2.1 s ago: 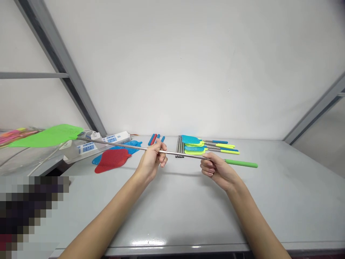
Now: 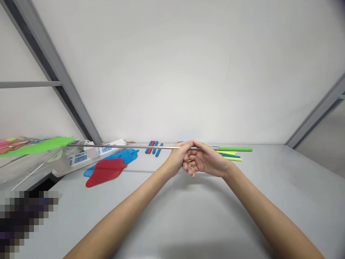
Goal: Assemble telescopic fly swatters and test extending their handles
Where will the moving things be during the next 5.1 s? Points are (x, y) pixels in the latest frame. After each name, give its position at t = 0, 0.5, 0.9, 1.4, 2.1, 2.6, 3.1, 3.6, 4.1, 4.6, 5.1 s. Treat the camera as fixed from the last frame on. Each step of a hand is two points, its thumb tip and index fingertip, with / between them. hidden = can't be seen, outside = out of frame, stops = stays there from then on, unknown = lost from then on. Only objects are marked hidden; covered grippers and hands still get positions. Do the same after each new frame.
green telescopic fly swatter: (135, 147) (117, 154) (122, 156) (122, 161) (126, 158) (124, 158) (118, 155) (118, 154) (117, 157) (115, 159) (117, 157)
left hand: (195, 142)/(199, 151) (195, 154)/(202, 162) (191, 157)/(199, 164) (190, 156)/(203, 162) (186, 155)/(196, 158) (185, 154)/(195, 159) (179, 152)/(189, 158) (179, 152)/(187, 157) (172, 154)/(181, 158) (171, 154)/(180, 158) (165, 152)/(173, 156)
right hand: (197, 139)/(187, 160) (196, 153)/(182, 171) (196, 157)/(182, 171) (199, 156)/(186, 166) (205, 155)/(197, 162) (206, 155)/(203, 165) (210, 151)/(202, 159) (212, 150)/(201, 158) (213, 151)/(203, 159) (213, 151)/(203, 159) (215, 150)/(206, 159)

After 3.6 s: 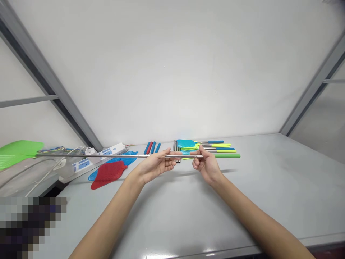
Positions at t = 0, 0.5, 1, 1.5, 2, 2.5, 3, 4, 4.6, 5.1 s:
green telescopic fly swatter: (114, 156) (114, 159) (113, 161) (114, 159) (115, 158) (115, 157) (117, 158) (125, 165) (169, 160) (179, 164)
left hand: (171, 150)/(180, 153) (165, 151)/(174, 154) (164, 152)/(173, 155) (159, 151)/(167, 154) (156, 151)/(163, 153) (154, 150)/(161, 151) (155, 150)/(162, 152) (172, 159)/(179, 161) (155, 155)/(163, 156) (172, 158)/(181, 160)
right hand: (202, 144)/(192, 153) (203, 145)/(195, 154) (203, 145)/(195, 154) (205, 145)/(197, 153) (208, 143)/(202, 153) (210, 143)/(205, 153) (212, 142)/(209, 153) (186, 163)/(178, 162) (211, 153)/(212, 155) (187, 165)/(185, 163)

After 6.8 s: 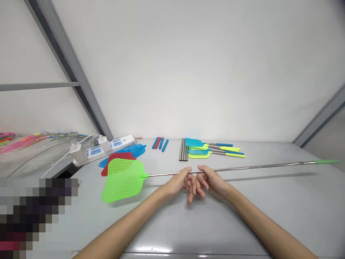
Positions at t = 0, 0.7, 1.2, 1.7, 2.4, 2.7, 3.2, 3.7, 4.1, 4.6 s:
green telescopic fly swatter: (213, 170) (220, 171) (223, 167) (223, 167) (224, 170) (225, 173) (224, 172) (226, 167) (224, 164) (220, 164)
left hand: (192, 168)/(195, 194) (181, 157)/(189, 175) (163, 157)/(171, 160) (172, 159)/(184, 164) (178, 163)/(191, 168) (181, 164)/(192, 170) (184, 165)/(193, 171) (185, 164)/(192, 176) (179, 160)/(188, 173) (176, 159)/(186, 171)
right hand: (199, 167)/(208, 187) (198, 163)/(205, 182) (201, 163)/(210, 178) (203, 164)/(211, 179) (200, 166)/(204, 184) (198, 168)/(202, 187) (197, 169)/(200, 188) (198, 164)/(202, 182) (208, 156)/(211, 171) (204, 157)/(208, 168)

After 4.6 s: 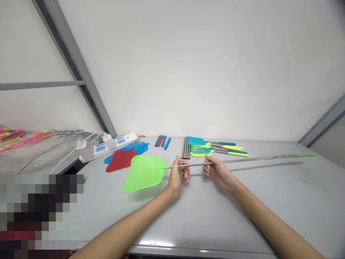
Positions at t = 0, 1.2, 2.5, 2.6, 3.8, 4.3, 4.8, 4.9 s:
green telescopic fly swatter: (222, 162) (230, 167) (234, 173) (234, 173) (238, 174) (235, 174) (238, 175) (239, 176)
left hand: (179, 156)/(188, 168) (166, 165)/(174, 166) (175, 167)/(184, 173) (175, 168)/(185, 173) (181, 168)/(192, 173) (182, 169)/(194, 173) (182, 168)/(198, 166) (183, 168)/(198, 166)
right hand: (207, 155)/(210, 166) (202, 163)/(205, 178) (198, 169)/(196, 187) (198, 169)/(195, 188) (197, 170)/(194, 190) (196, 171)/(191, 191) (197, 170)/(204, 190) (197, 169)/(204, 190)

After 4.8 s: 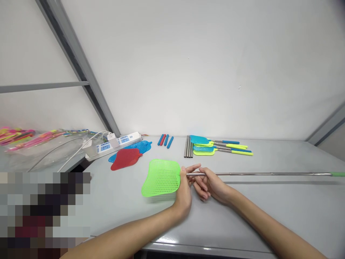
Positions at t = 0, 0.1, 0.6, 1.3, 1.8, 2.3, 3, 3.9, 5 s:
green telescopic fly swatter: (243, 174) (243, 175) (245, 171) (226, 158) (218, 160) (224, 159) (220, 164) (221, 166) (226, 160)
left hand: (185, 167)/(201, 165) (186, 167)/(201, 165) (184, 162)/(198, 163) (168, 151)/(178, 154) (165, 152)/(174, 156) (169, 158)/(177, 160) (167, 165)/(177, 167) (166, 167)/(176, 170) (175, 166)/(184, 168)
right hand: (200, 169)/(207, 189) (200, 168)/(208, 189) (200, 164)/(207, 179) (224, 149)/(227, 162) (219, 152)/(219, 162) (222, 151)/(220, 160) (216, 155)/(215, 166) (214, 156)/(213, 169) (219, 150)/(215, 160)

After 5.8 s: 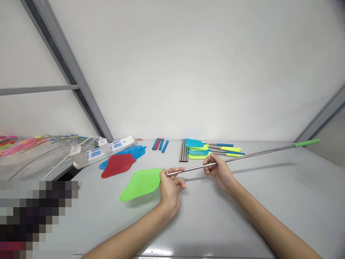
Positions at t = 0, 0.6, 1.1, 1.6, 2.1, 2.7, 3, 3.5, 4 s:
left hand: (167, 169)/(176, 170) (167, 168)/(175, 169) (167, 168)/(175, 168) (167, 167)/(175, 168) (167, 166)/(175, 167) (154, 155)/(168, 160) (156, 153)/(164, 155) (146, 152)/(153, 149) (150, 150)/(163, 150)

